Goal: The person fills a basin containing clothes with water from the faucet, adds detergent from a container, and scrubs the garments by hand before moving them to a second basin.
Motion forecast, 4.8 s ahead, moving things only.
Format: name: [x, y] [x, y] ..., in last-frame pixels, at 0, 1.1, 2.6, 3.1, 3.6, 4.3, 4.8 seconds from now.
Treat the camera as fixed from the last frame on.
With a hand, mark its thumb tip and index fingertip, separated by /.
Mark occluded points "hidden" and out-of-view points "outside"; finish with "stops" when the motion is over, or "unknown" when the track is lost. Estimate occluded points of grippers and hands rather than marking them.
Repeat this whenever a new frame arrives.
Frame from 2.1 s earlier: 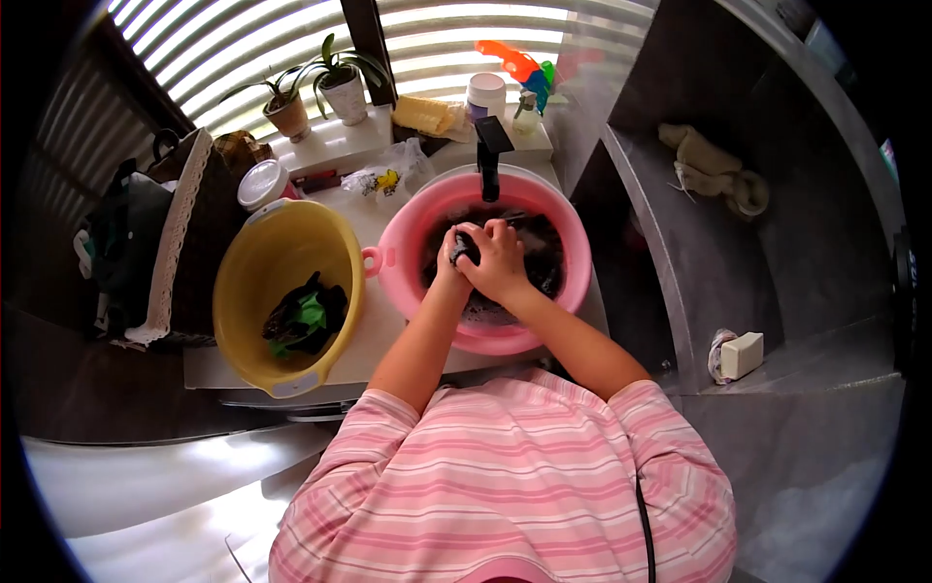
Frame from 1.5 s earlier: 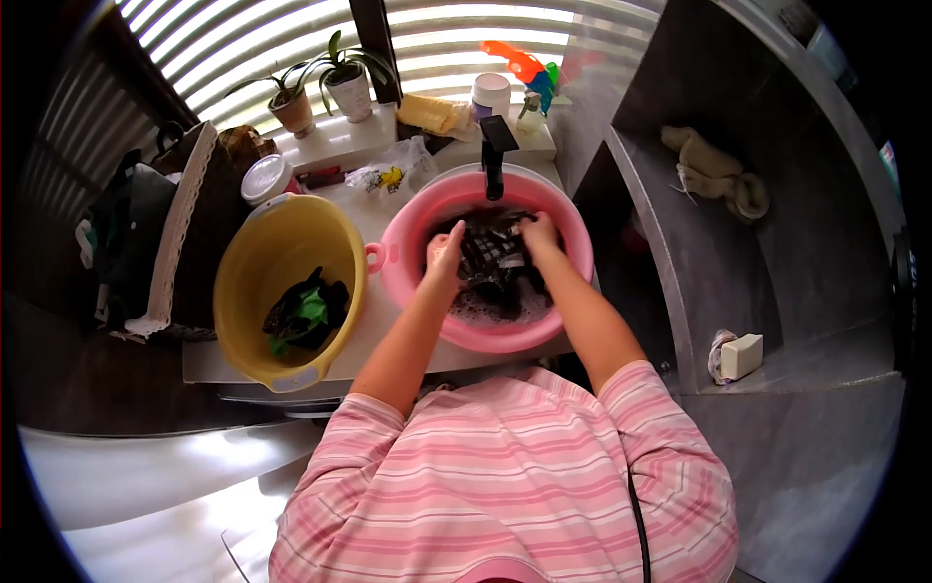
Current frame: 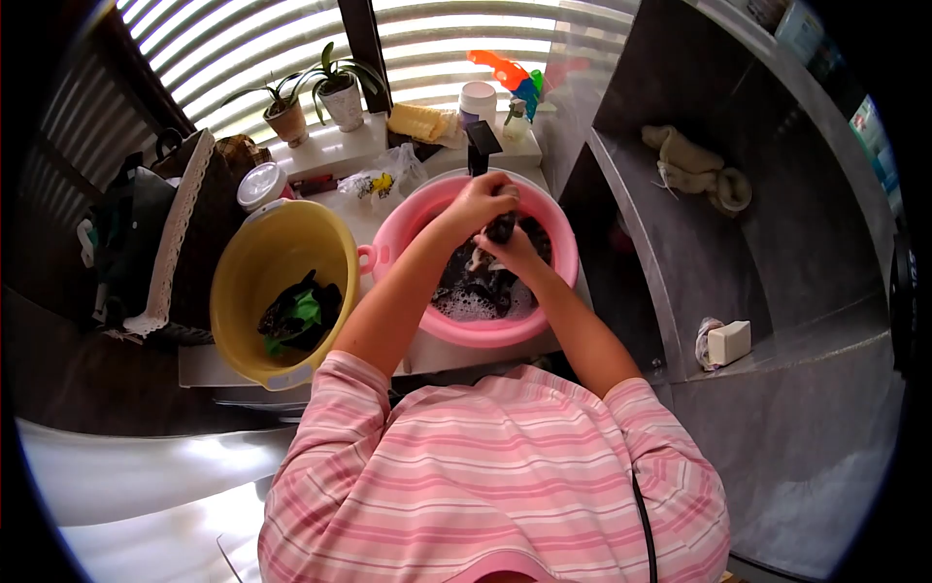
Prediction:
black and white plaid garment: [499, 227] [470, 239] [488, 262] [494, 245] [494, 244] [494, 257] [451, 232]
left hand: [516, 201]/[512, 196] [481, 255]/[481, 253] [502, 265]/[482, 265] [506, 266]/[487, 264] [486, 235]/[482, 230] [485, 269]/[481, 248] [439, 245]/[437, 229]
right hand: [474, 242]/[485, 217] [496, 241]/[479, 203] [502, 253]/[484, 233] [500, 239]/[510, 236] [489, 262]/[492, 266] [492, 267]/[498, 253] [462, 231]/[468, 218]

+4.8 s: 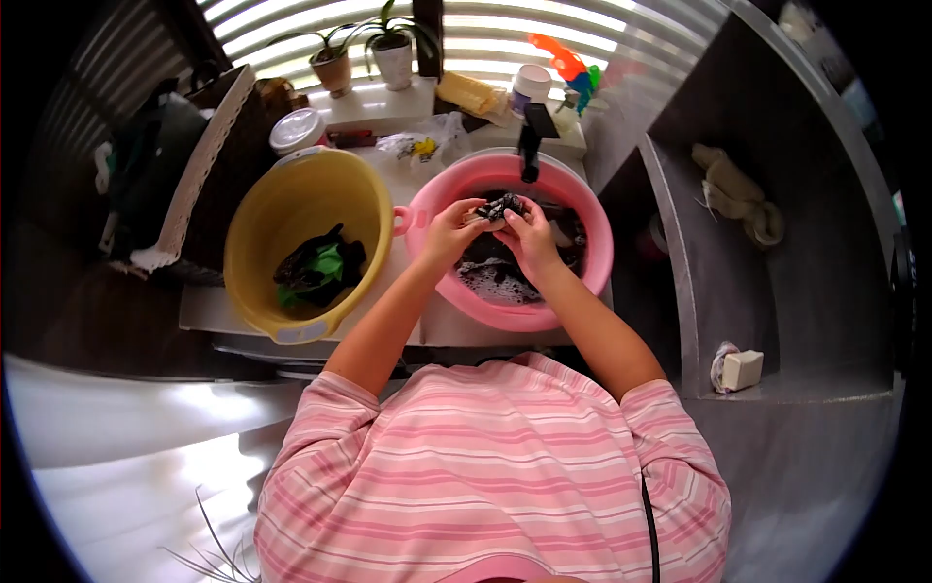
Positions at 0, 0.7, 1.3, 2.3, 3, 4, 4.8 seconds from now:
black and white plaid garment: [498, 208] [311, 277] [315, 265] stops
dark brown-black garment: hidden hidden [502, 244] [514, 226] [540, 232] [527, 222] [511, 227]
left hand: [484, 220]/[484, 203] [287, 295]/[296, 277] [440, 243]/[444, 222] [494, 211]/[499, 198] [518, 240]/[518, 219] [500, 244]/[488, 222] [479, 211]/[503, 215]
right hand: [510, 210]/[516, 198] [325, 269]/[323, 253] [460, 229]/[464, 198] [529, 239]/[532, 223] [563, 233]/[561, 207] [567, 216]/[558, 206] [529, 233]/[530, 210]

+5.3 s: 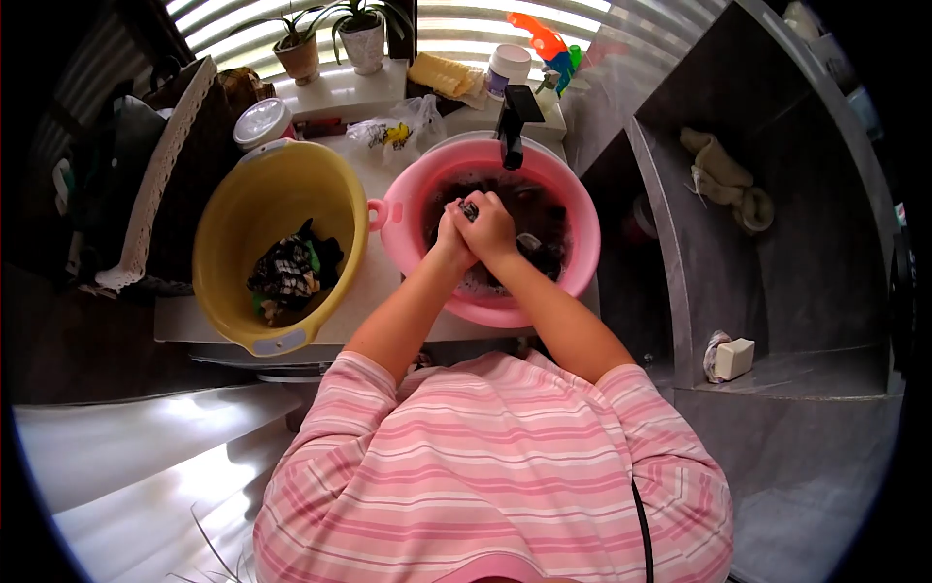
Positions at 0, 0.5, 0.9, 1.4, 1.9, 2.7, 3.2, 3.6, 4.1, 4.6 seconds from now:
dark brown-black garment: [469, 211] [506, 220] [505, 237] [524, 192] [549, 226] [513, 243] [511, 206] [501, 223] [501, 238] [532, 238]
left hand: [457, 198]/[475, 201] [474, 202]/[464, 194] [471, 249]/[476, 241] [513, 217]/[502, 184] [543, 237]/[547, 209] [484, 273]/[515, 267] [500, 195]/[496, 201] [501, 205]/[507, 221] [510, 238]/[511, 242] [504, 264]/[549, 232]
right hand: [452, 210]/[468, 207] [530, 190]/[536, 199] [523, 227]/[538, 207] [541, 169]/[538, 167] [552, 211]/[524, 195] [512, 212]/[496, 208] [511, 198]/[508, 202] [491, 220]/[497, 214] [493, 239]/[501, 232] [517, 211]/[512, 218]

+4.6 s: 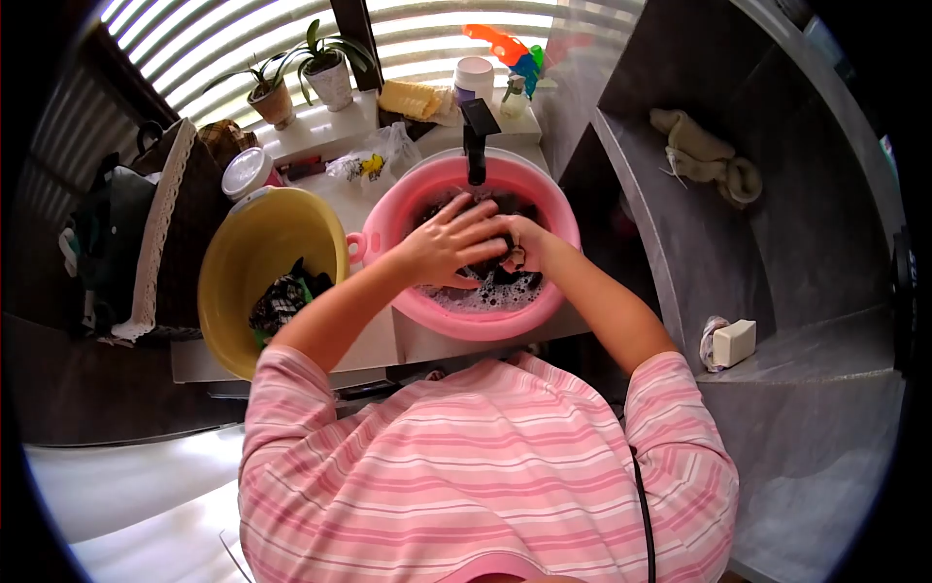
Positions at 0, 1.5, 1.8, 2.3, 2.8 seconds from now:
dark brown-black garment: [498, 251] [504, 206] [492, 220] [476, 260] [474, 222]
left hand: [475, 280]/[509, 244] [485, 189]/[493, 211] [476, 203]/[488, 222] [490, 243]/[488, 261] [465, 201]/[464, 203]
right hand: [485, 225]/[481, 233] [501, 198]/[504, 201] [486, 207]/[494, 214] [465, 250]/[477, 250] [484, 206]/[492, 209]

